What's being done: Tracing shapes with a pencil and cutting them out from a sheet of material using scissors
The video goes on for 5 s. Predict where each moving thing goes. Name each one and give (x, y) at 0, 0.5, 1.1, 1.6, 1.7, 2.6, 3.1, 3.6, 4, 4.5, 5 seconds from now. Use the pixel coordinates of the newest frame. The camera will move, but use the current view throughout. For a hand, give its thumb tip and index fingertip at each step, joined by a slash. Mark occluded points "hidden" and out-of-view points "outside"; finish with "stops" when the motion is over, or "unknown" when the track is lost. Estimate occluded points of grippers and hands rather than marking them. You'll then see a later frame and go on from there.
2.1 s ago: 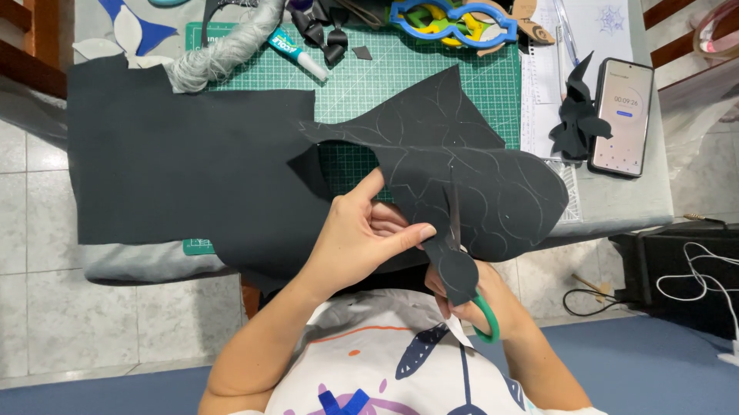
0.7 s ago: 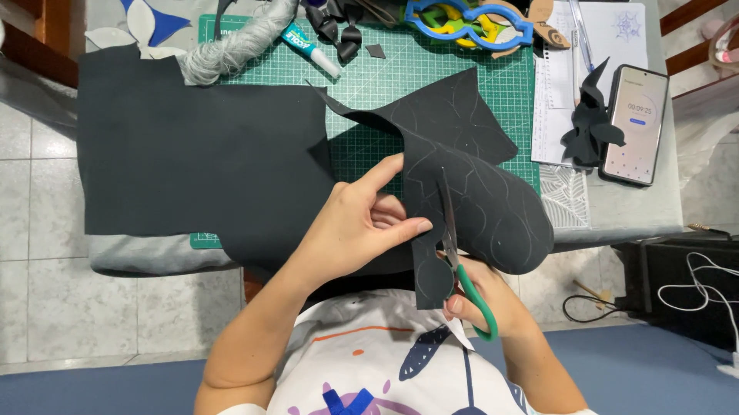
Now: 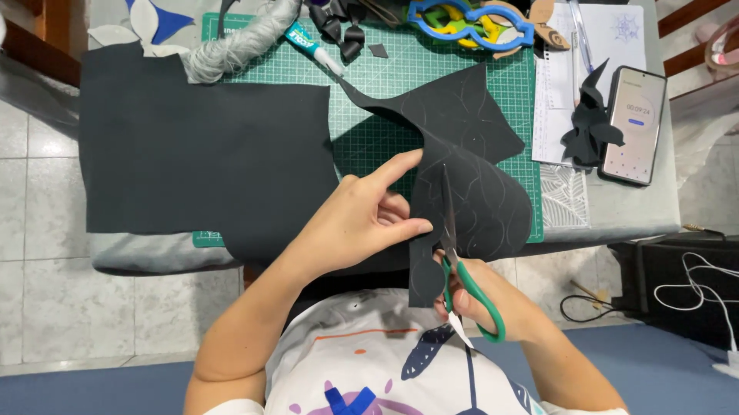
green-handled scissors: (454, 256) (457, 256) (460, 258) (462, 257) (463, 258) (463, 256) (448, 272) (446, 277) (444, 274) (440, 255) (418, 225)
black foam sheet with traced shapes: (456, 161) (456, 161) (455, 163) (455, 165) (455, 165) (453, 160) (455, 159) (456, 160) (453, 158) (418, 147) (401, 145)
left hand: (428, 228)/(423, 155) (427, 232)/(423, 155) (427, 240)/(429, 162) (419, 242)/(434, 166) (418, 243)/(435, 167) (417, 230)/(426, 167) (426, 238)/(418, 168) (425, 242)/(420, 170) (429, 240)/(410, 183) (385, 217)/(382, 212) (351, 217)/(360, 216)
right hand: (458, 298)/(440, 305) (460, 301)/(461, 298) (469, 305)/(469, 295) (465, 312)/(477, 293) (466, 312)/(478, 293) (467, 309)/(480, 293) (449, 309)/(431, 311) (440, 307)/(430, 308) (434, 302)/(425, 303) (442, 294)/(450, 294) (427, 253)/(446, 254)

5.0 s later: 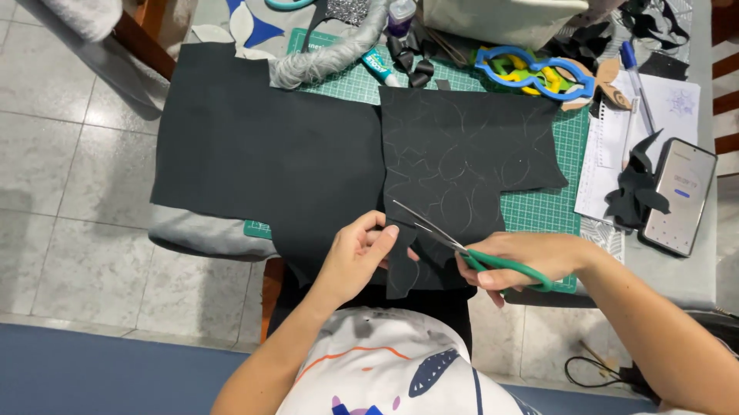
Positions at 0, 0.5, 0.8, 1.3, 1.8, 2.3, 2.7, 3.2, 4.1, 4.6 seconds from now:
green-handled scissors: (465, 250) (435, 239) (430, 233) (428, 224) (425, 223) (425, 220) (419, 220) (452, 222) (545, 230) (500, 278)
black foam sheet with traced shapes: (456, 173) (445, 174) (438, 174) (434, 173) (435, 170) (439, 165) (437, 166) stops
black foam double-leaf cutout: hidden hidden (376, 259) (369, 259) (369, 256) (369, 254) (370, 260) (427, 263) (500, 191) (498, 206)
left hand: (398, 231)/(404, 232) (393, 247)/(391, 265) (385, 248)/(382, 266) (383, 223)/(393, 243) (383, 220)/(393, 240) (383, 219)/(392, 239) (386, 225)/(392, 248) (423, 256)/(425, 260) (492, 228)/(488, 223) (494, 218)/(477, 230)
right hand: (474, 278)/(486, 284) (443, 262)/(463, 265) (429, 261)/(460, 255) (432, 260)/(462, 246) (431, 254)/(457, 244) (434, 260)/(461, 243) (429, 261)/(452, 244) (442, 252)/(453, 242) (502, 241)/(501, 240) (497, 316)/(474, 302)

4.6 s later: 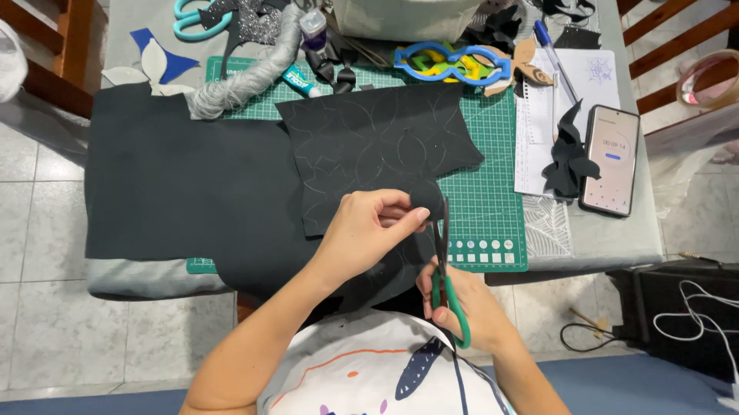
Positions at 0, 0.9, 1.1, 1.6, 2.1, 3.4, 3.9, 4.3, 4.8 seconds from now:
left hand: (426, 215)/(413, 229) (434, 230)/(421, 241) (434, 233)/(424, 242) (436, 233)/(427, 238) (440, 236)/(427, 258) (436, 234)/(425, 252) stops

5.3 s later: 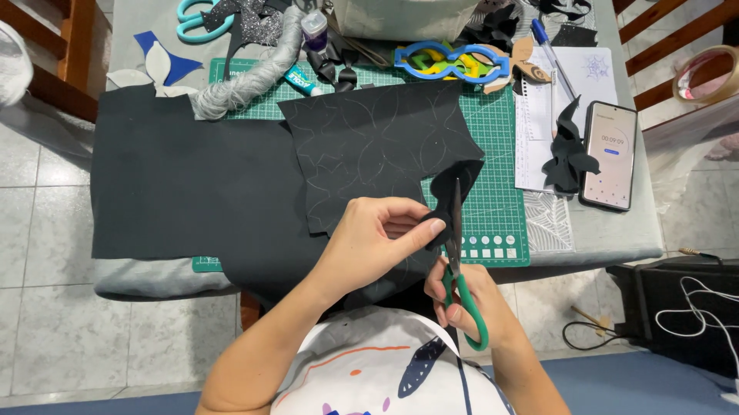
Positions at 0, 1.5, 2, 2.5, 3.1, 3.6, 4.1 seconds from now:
black foam double-leaf cutout: (446, 207) (448, 227) (449, 225) (444, 227) (442, 232) stops
left hand: (440, 227)/(433, 234) (432, 243)/(435, 241) (436, 240)/(437, 237) (437, 229)/(436, 239) (433, 235)/(429, 248) (437, 221)/(428, 232) (441, 223)/(436, 232)
right hand: (452, 309)/(441, 301) (458, 320)/(467, 303) (458, 316)/(471, 301) (450, 312)/(438, 302) (435, 308)/(430, 303) stops

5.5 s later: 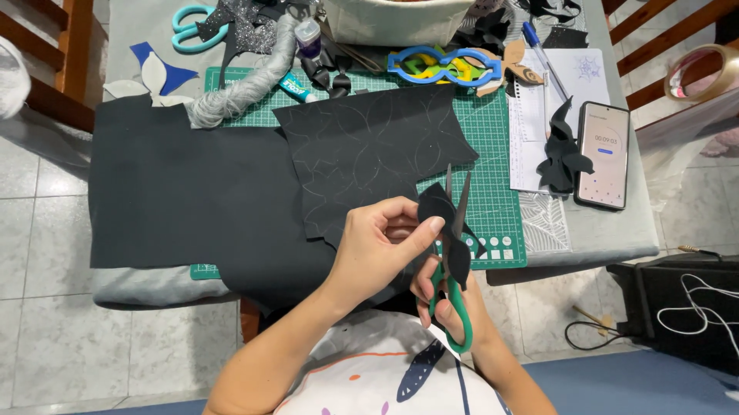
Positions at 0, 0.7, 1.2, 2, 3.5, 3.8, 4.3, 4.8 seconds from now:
black foam double-leaf cutout: (448, 235) (444, 237) (441, 244) (439, 247) (433, 248) stops
right hand: (439, 306)/(428, 296) (444, 301)/(432, 295) (449, 306)/(434, 291) (447, 306)/(429, 300) (458, 326)/(444, 298) (451, 320)/(452, 303) (454, 319)/(468, 304) (448, 312)/(451, 304)

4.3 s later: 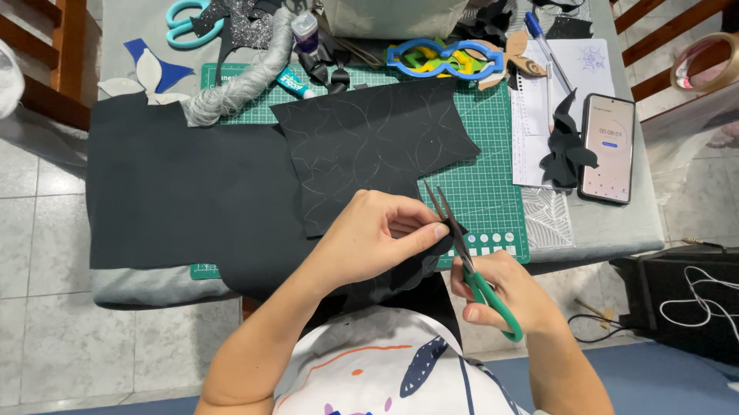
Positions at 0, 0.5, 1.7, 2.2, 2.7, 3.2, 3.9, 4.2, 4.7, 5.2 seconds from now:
green-handled scissors: (466, 262) (463, 258) (530, 222) (486, 179) (592, 133) outside (659, 32) (653, 2) (631, 78) (476, 241)
black foam double-leaf cutout: (432, 249) (438, 249) (455, 226) (374, 239) (374, 247) (379, 235) (582, 56) (595, 27) (581, 55) (581, 55)
thin black foam offcut: hidden hidden (478, 175) (476, 182) (562, 161) hidden hidden hidden hidden hidden
left hand: (440, 230)/(445, 233) (439, 217)/(445, 219) (460, 192)/(459, 191) (370, 214)/(369, 206) (365, 223)/(367, 217) (369, 214)/(372, 208) (375, 232)/(368, 231) (318, 263)/(311, 276) (283, 246)/(284, 254) (332, 287)/(344, 294)
right hand: (457, 315)/(471, 300) (451, 309)/(454, 299) (495, 233)/(499, 243) (465, 198)/(491, 195) (557, 144)/(577, 137) outside (592, 55)/(621, 54) (603, 27)/(620, 20) (587, 84)/(601, 90) (447, 266)/(463, 269)

